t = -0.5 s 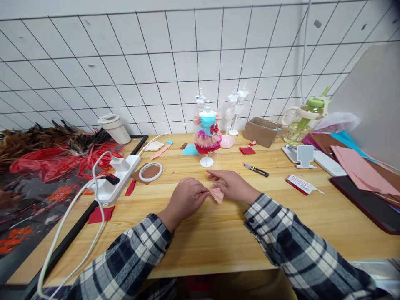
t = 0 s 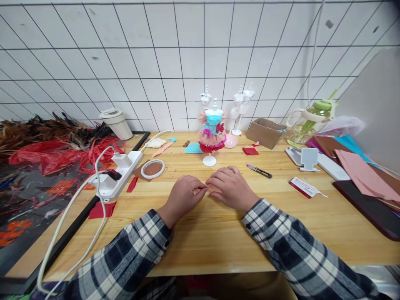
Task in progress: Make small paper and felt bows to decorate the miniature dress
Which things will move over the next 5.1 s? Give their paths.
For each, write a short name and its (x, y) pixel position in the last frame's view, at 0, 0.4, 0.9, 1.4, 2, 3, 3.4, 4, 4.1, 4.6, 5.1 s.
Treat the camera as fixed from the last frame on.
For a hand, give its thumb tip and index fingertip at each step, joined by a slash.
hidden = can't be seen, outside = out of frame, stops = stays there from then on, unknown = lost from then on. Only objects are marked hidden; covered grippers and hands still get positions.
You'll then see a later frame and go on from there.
pink pleated paper bow piece: (211, 189) (212, 187) (210, 190) (215, 198) (216, 199) (216, 205) (215, 198) (211, 191) (211, 190) (207, 188) (196, 185)
left hand: (206, 188)/(206, 190) (206, 188)/(205, 191) (206, 188)/(206, 191) (201, 191)/(210, 193) (203, 193)/(212, 195) (209, 197)/(212, 199) (209, 193)/(210, 194) (209, 192)/(210, 194) (209, 191)/(210, 193) (206, 188)/(208, 188) (201, 180)/(204, 180)
right hand: (210, 192)/(209, 186) (210, 191)/(211, 183) (211, 190)/(215, 189) (215, 188)/(213, 189) (217, 191)/(212, 189) (214, 192)/(213, 194) (214, 185)/(212, 182) (213, 188)/(213, 188) (213, 187)/(213, 188) (209, 187)/(212, 188) (211, 186)/(202, 182)

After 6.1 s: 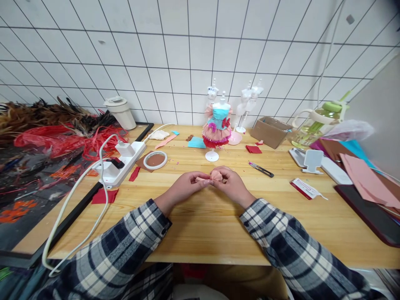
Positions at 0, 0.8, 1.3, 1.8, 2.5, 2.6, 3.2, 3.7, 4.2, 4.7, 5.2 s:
pink pleated paper bow piece: (214, 177) (209, 180) (208, 175) (207, 167) (209, 181) (209, 182) (210, 182) (206, 186) (209, 184) (201, 175) (202, 176)
small black thread snips: (262, 170) (262, 170) (262, 170) (262, 170) (262, 170) (262, 170) (262, 170) (262, 170) (262, 170) (255, 165) (254, 163)
left hand: (210, 182)/(212, 180) (210, 184)/(207, 180) (203, 174)/(199, 166) (203, 174)/(203, 166) (208, 190)/(209, 191) (207, 191)/(208, 192) (210, 188)/(210, 189) (209, 187)/(208, 190) (207, 185)/(210, 188) (201, 177)/(203, 180) (203, 178)/(204, 180)
right hand: (209, 180)/(211, 180) (211, 175)/(213, 180) (213, 172)/(216, 175) (215, 171)/(216, 174) (202, 198)/(202, 175) (202, 194)/(203, 177) (210, 185)/(205, 172) (209, 185)/(208, 185) (211, 182)/(212, 182) (256, 166)/(259, 166) (251, 164)/(248, 159)

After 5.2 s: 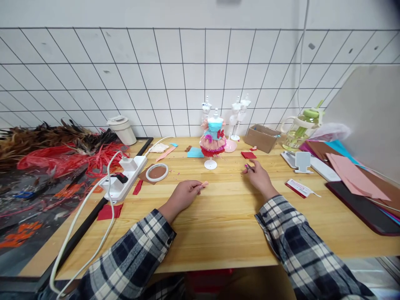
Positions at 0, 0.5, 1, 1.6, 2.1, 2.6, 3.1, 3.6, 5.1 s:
small black thread snips: (251, 167) (242, 170) (244, 169) (252, 167) (210, 183) (210, 184) (207, 190) (208, 190) (208, 186)
right hand: (248, 169)/(245, 165) (239, 169)/(237, 166) (239, 170)/(237, 165) (243, 164)/(244, 161) (212, 185)/(209, 192) (211, 186)/(209, 195) (208, 187)/(207, 197) (207, 186)/(205, 196) (208, 186)/(209, 196)

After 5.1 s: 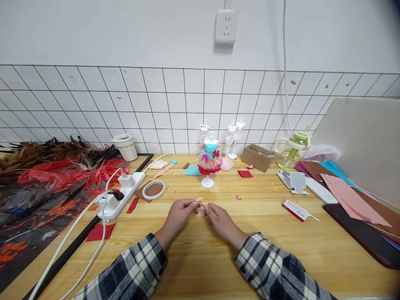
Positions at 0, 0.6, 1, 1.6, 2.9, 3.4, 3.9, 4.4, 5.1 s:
pink pleated paper bow piece: (199, 200) (202, 204) (203, 205) (201, 209) (201, 204) (202, 208) (202, 210) (203, 210) (199, 199)
small black thread snips: (203, 206) (205, 211) (206, 211) (211, 206) (214, 205) (210, 210) (211, 209) (211, 210) (204, 207)
left hand: (200, 202)/(201, 208) (203, 206)/(202, 216) (203, 207)/(202, 215) (203, 203)/(208, 204) (195, 200)/(198, 195) (202, 210)/(205, 206) (201, 210)/(203, 213) (203, 213)/(205, 211) (200, 200)/(201, 204)
right hand: (204, 205)/(205, 217) (204, 204)/(205, 217) (203, 205)/(204, 218) (199, 213)/(199, 205) (207, 206)/(207, 209) (207, 213)/(204, 213) (205, 211)/(205, 212) (206, 213)/(205, 213) (205, 206)/(203, 215)

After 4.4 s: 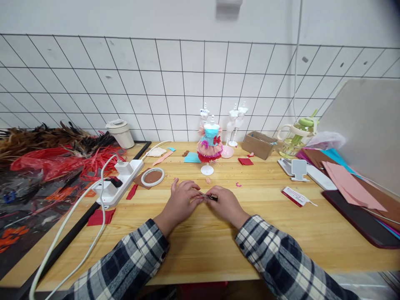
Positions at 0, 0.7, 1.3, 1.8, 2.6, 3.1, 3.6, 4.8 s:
pink pleated paper bow piece: (202, 197) (198, 186) (200, 187) (200, 187) (201, 191) (196, 192) (200, 197) (202, 190)
small black thread snips: (211, 197) (203, 193) (203, 195) (203, 195) (205, 199) (226, 180) (217, 188) (213, 190)
left hand: (202, 199)/(204, 197) (199, 187)/(200, 191) (202, 189)/(202, 194) (201, 189)/(203, 194) (204, 192)/(205, 199) (198, 186)/(204, 189) (202, 190)/(206, 198) (202, 190)/(202, 190)
right hand: (206, 199)/(204, 199) (204, 193)/(202, 202) (204, 194)/(202, 202) (205, 193)/(203, 203) (205, 191)/(205, 203) (216, 182)/(214, 180) (205, 193)/(208, 193) (205, 194)/(207, 196)

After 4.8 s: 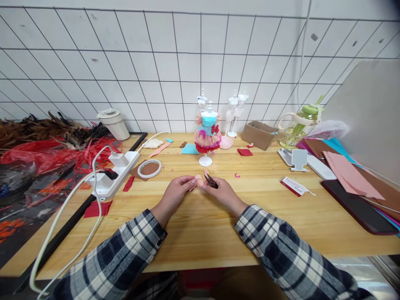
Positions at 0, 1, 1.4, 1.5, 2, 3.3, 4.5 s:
pink pleated paper bow piece: (199, 181) (203, 188) (203, 187) (202, 186) (196, 182) (199, 192) (197, 196)
small black thread snips: (211, 181) (211, 183) (219, 176) (218, 178) (221, 175) (209, 189) (214, 188)
left hand: (199, 180)/(199, 181) (204, 191)/(201, 194) (205, 192)/(201, 190) (206, 194)/(202, 183) (201, 184)/(198, 187) (204, 195)/(201, 179) (203, 196)/(199, 202)
right hand: (202, 185)/(204, 187) (200, 189)/(200, 185) (205, 181)/(209, 181) (205, 182)/(209, 181) (216, 171)/(218, 164) (200, 194)/(199, 185) (200, 195)/(201, 193)

